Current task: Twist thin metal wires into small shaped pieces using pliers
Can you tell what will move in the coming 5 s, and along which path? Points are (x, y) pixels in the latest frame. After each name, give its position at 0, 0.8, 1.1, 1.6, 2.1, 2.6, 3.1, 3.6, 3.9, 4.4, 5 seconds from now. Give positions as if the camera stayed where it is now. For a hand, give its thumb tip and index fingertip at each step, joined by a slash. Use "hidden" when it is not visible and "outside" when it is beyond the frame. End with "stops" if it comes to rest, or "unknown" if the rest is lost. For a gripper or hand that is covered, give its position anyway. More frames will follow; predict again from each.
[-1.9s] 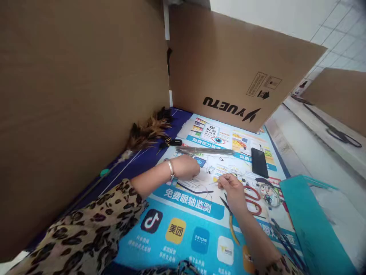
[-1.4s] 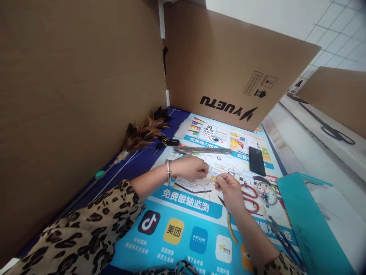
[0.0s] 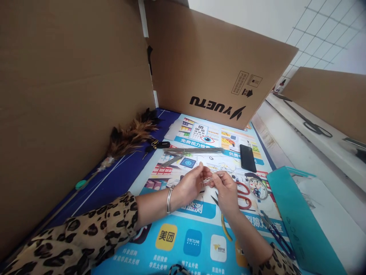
red-handled scissors: (239, 194) (239, 194) (239, 194) (239, 194) (239, 194) (239, 194) (239, 194) (239, 194) (234, 192) (232, 191) (265, 210)
thin twisted metal wire piece: (208, 179) (201, 182) (202, 181) (213, 183) (215, 186) (215, 184) (215, 183) (213, 183) (215, 182) (215, 180) (241, 174)
left hand: (202, 162)/(210, 171) (200, 163)/(207, 171) (201, 164)/(208, 172) (213, 181)/(213, 188) (213, 189)/(212, 196) (214, 183)/(212, 191) (213, 182)/(212, 189) (213, 184)/(211, 188) (213, 182)/(212, 185) (212, 180)/(211, 185) (239, 179)/(238, 183)
right hand: (216, 175)/(214, 177) (205, 182)/(204, 183) (207, 181)/(206, 183) (217, 179)/(215, 180) (217, 188)/(217, 186) (218, 180)/(218, 180) (220, 179)/(217, 180) (216, 181)/(213, 183) (235, 188)/(231, 180) (239, 196)/(228, 184) (254, 214)/(249, 200)

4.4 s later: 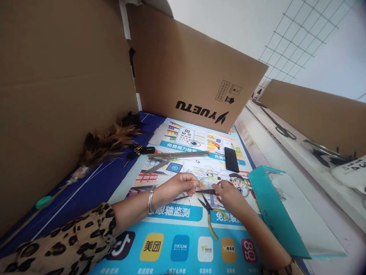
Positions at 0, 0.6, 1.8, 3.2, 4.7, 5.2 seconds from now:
red-handled scissors: (217, 192) (243, 206) (330, 260) (351, 253) (354, 273) (364, 271)
thin twisted metal wire piece: (201, 183) (223, 176) (301, 215) (316, 213) (324, 230) (308, 220)
left hand: (198, 183)/(197, 188) (221, 180)/(221, 184) (298, 219)/(287, 222) (308, 215)/(303, 218) (315, 229)/(309, 233) (304, 224)/(297, 224)
right hand: (224, 195)/(214, 185) (235, 211)/(231, 198) (307, 245)/(300, 243) (340, 235)/(330, 247) (339, 249)/(341, 267) (349, 249)/(344, 260)

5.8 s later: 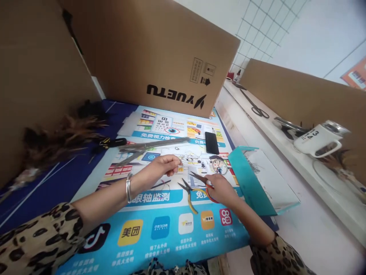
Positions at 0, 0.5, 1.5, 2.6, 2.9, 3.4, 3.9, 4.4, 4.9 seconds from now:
thin twisted metal wire piece: (182, 162) (175, 166) (172, 172) (162, 174) (161, 176) (160, 177) (160, 177) (160, 179) (158, 172)
left hand: (180, 163)/(178, 168) (172, 166)/(174, 171) (172, 171)/(172, 179) (136, 162)/(139, 167) (138, 172)/(140, 176) (139, 181)/(140, 174) (139, 174)/(138, 176) (139, 171)/(140, 171) (145, 168)/(145, 169)
right hand: (209, 187)/(205, 177) (181, 171)/(181, 167) (175, 169)/(172, 171) (167, 175)/(163, 174) (166, 179)/(162, 176) (166, 180)/(162, 178) (166, 181)/(161, 179) (165, 181)/(161, 180) (164, 176)/(159, 172)

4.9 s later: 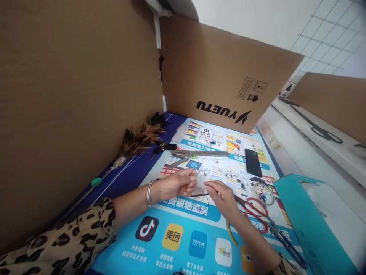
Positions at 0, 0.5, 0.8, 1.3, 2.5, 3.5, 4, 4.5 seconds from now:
thin twisted metal wire piece: (203, 183) (197, 178) (192, 175) (180, 180) (195, 171) (196, 179) (196, 178) (196, 174)
left hand: (196, 177)/(195, 178) (198, 183)/(198, 183) (187, 166)/(192, 172) (177, 160)/(187, 167) (192, 171)/(196, 176) (195, 185)/(197, 190) (196, 183)/(197, 189) (194, 179)/(194, 184)
right hand: (209, 189)/(204, 184) (199, 179)/(197, 182) (195, 177)/(192, 177) (184, 179)/(181, 180) (199, 172)/(197, 175) (198, 179)/(196, 178) (199, 177)/(195, 182) (200, 175)/(195, 176)

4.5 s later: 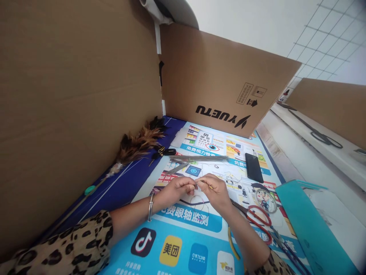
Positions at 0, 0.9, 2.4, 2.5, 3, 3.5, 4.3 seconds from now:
left hand: (194, 187)/(194, 193) (187, 185)/(188, 190) (190, 186)/(191, 187) (190, 187)/(190, 187) (190, 188)/(194, 186) (187, 189)/(189, 190) (189, 189)/(190, 192)
right hand: (200, 183)/(195, 185) (198, 185)/(195, 177) (196, 188)/(192, 186) (196, 188)/(192, 188) (198, 189)/(196, 191) (198, 190)/(198, 194) (196, 191)/(197, 190)

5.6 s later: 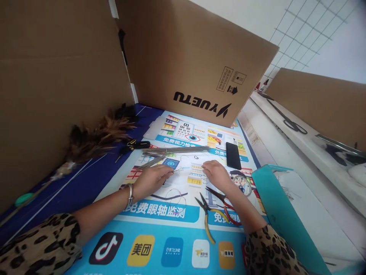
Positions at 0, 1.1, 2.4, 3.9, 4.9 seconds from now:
thin twisted metal wire piece: (189, 168) (190, 168) (178, 195) (181, 191) (181, 191)
left hand: (171, 174)/(175, 172) (168, 172)/(171, 169) (156, 181)/(158, 181) (162, 188)/(157, 185) (153, 161)/(150, 160)
right hand: (204, 170)/(201, 168) (208, 173)/(206, 172) (182, 198)/(184, 196) (184, 191)/(186, 194) (185, 190)/(185, 194)

